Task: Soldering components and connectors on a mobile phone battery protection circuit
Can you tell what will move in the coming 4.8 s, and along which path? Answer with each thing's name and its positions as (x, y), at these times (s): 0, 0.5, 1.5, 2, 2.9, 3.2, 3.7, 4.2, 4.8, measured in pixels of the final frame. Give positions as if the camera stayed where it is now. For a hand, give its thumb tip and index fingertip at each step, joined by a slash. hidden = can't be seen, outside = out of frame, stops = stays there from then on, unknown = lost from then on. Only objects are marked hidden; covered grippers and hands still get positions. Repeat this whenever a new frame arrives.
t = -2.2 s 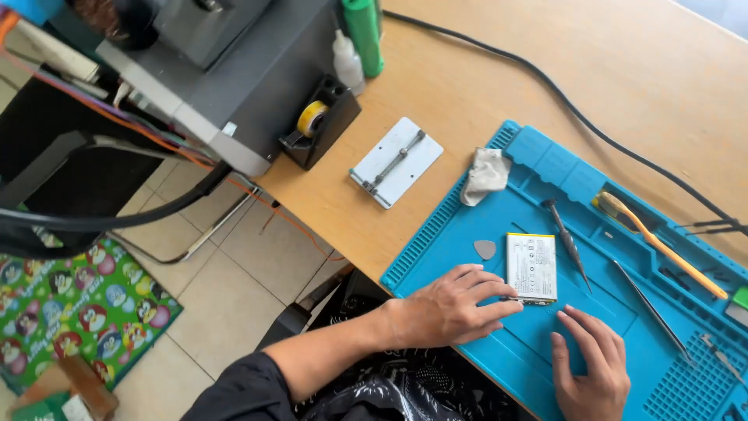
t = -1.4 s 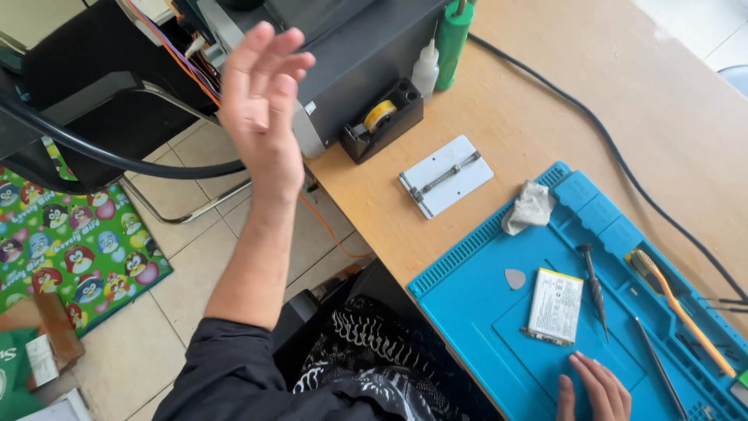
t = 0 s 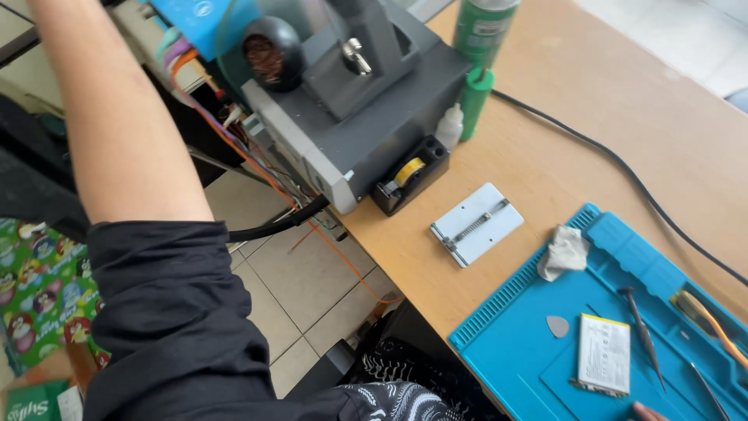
round black tip cleaner with brass wool: (273, 53) hidden hidden hidden hidden hidden hidden hidden (538, 336)
right hand: (609, 400)/(614, 384) (629, 417)/(637, 401) outside outside outside outside outside outside outside

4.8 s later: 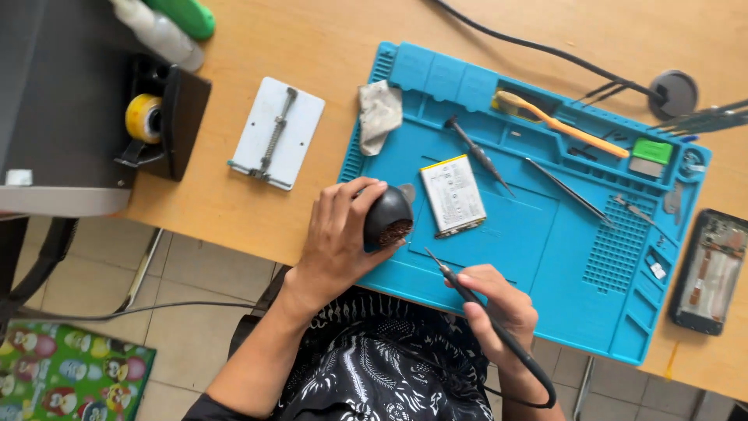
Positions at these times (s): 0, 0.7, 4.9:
black soldering iron: (482, 309) (463, 284) (548, 286)
left hand: (406, 236)/(381, 186) (388, 238)/(387, 184) unknown
right hand: (469, 305)/(459, 281) (443, 258)/(424, 247) (554, 294)/(551, 262)

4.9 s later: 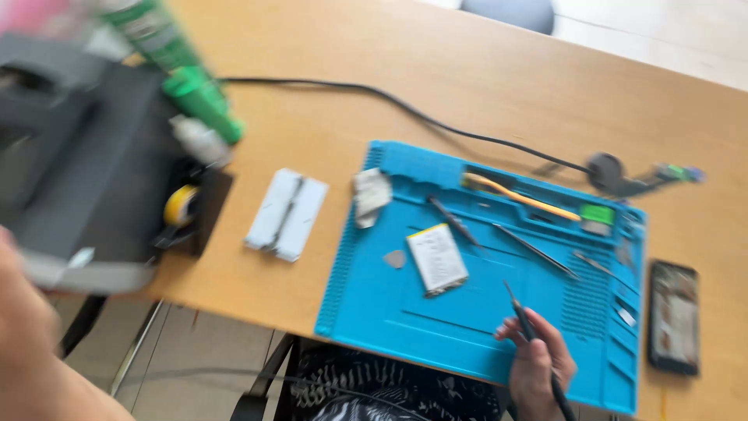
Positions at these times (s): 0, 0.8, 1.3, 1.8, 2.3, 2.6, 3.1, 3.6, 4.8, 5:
black soldering iron: (529, 334) (589, 295) (598, 297) (567, 299) (556, 288) (537, 288) (540, 318) (521, 317) (509, 318) (509, 317)
metal tweezers: (535, 250) (535, 250) (528, 198) (380, 213) (427, 218) (420, 213) (438, 229) (449, 233) stops
right hand: (534, 340)/(528, 311) (591, 280)/(603, 262) (607, 299)/(609, 273) (577, 296)/(573, 265) (574, 288)/(556, 264) (517, 273)/(532, 258) (523, 307)/(512, 303) (495, 301)/(489, 300) (489, 298)/(483, 300) (489, 298)/(483, 300)

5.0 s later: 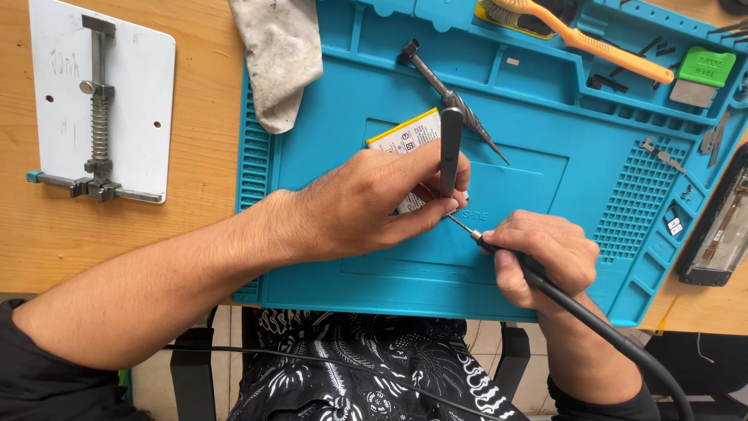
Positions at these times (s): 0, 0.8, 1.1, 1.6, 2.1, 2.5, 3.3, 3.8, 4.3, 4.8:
black soldering iron: (529, 275) (529, 274) (528, 276) (554, 274) (582, 248) (584, 244) (591, 260) (576, 279) (551, 259) (552, 282)
metal tweezers: (449, 153) (451, 151) (450, 152) (445, 142) (450, 144) (437, 141) (426, 145) (435, 105) (438, 71) (439, 124)
left hand: (457, 207)/(457, 190) (459, 207)/(458, 190) (459, 205)/(458, 190) (460, 205)/(455, 190) (455, 201)/(458, 187) (454, 199)/(460, 181) (452, 194)/(462, 176) (434, 162)/(448, 151) (441, 148)/(452, 132) (457, 186)/(455, 168)
right hand: (502, 243)/(490, 240) (500, 241)/(488, 241) (500, 240)/(486, 240) (531, 242)/(515, 234) (574, 216)/(574, 190) (576, 207)/(567, 179) (600, 220)/(543, 195) (556, 239)/(518, 215) (541, 256)/(518, 208) (555, 260)/(494, 241)

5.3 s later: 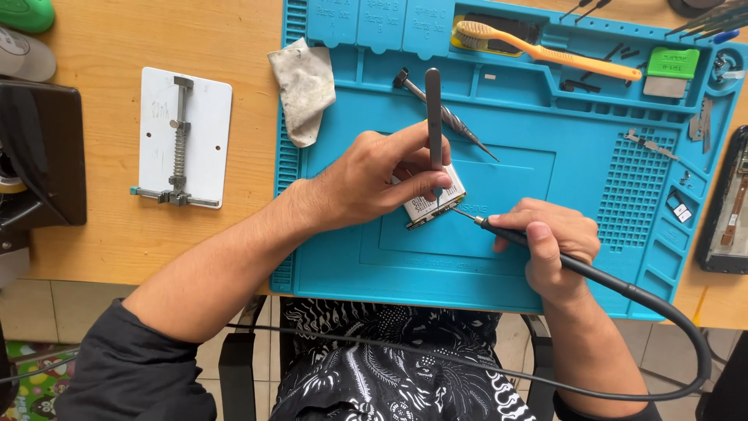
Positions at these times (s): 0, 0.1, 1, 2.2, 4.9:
black soldering iron: (542, 249) (542, 249) (546, 245) (580, 209) (612, 220)
metal tweezers: (435, 131) (435, 131) (437, 129) (392, 143) (392, 143)
right hand: (538, 225)/(491, 225) (539, 225)/(492, 226) (546, 220)/(498, 222) (590, 186)/(568, 155) (636, 197)/(580, 177)

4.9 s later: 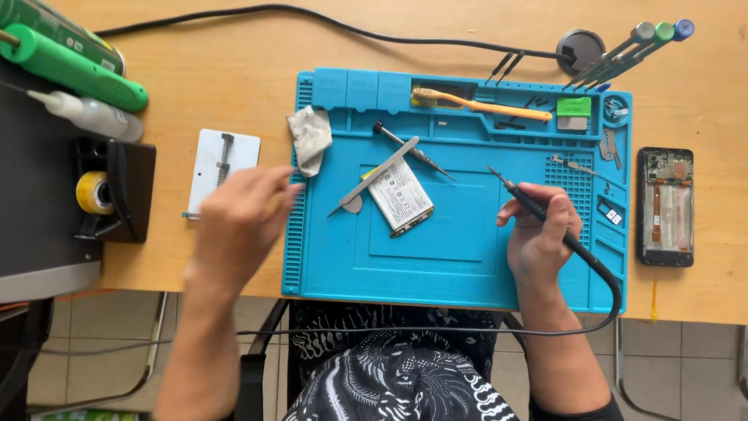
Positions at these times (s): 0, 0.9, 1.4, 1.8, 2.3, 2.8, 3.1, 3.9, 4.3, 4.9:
black soldering iron: (548, 219) (515, 225) (529, 226) (537, 231) (480, 301) (446, 282) (480, 270) (425, 282) (427, 307) (424, 307)
round black tip cleaner with brass wool: outside outside (13, 221) (195, 235) (356, 247) (359, 250) (358, 250) (360, 245) (356, 244) (360, 249)
left hand: (288, 189)/(285, 180) outside unknown
right hand: (559, 199)/(521, 189) (524, 212)/(502, 193) (533, 208)/(512, 194) (551, 211)/(519, 202) (456, 289)/(449, 271) (419, 267)/(406, 274) (476, 257)/(455, 263) (397, 272)/(386, 263) (393, 289)/(387, 280) (391, 287)/(388, 277)

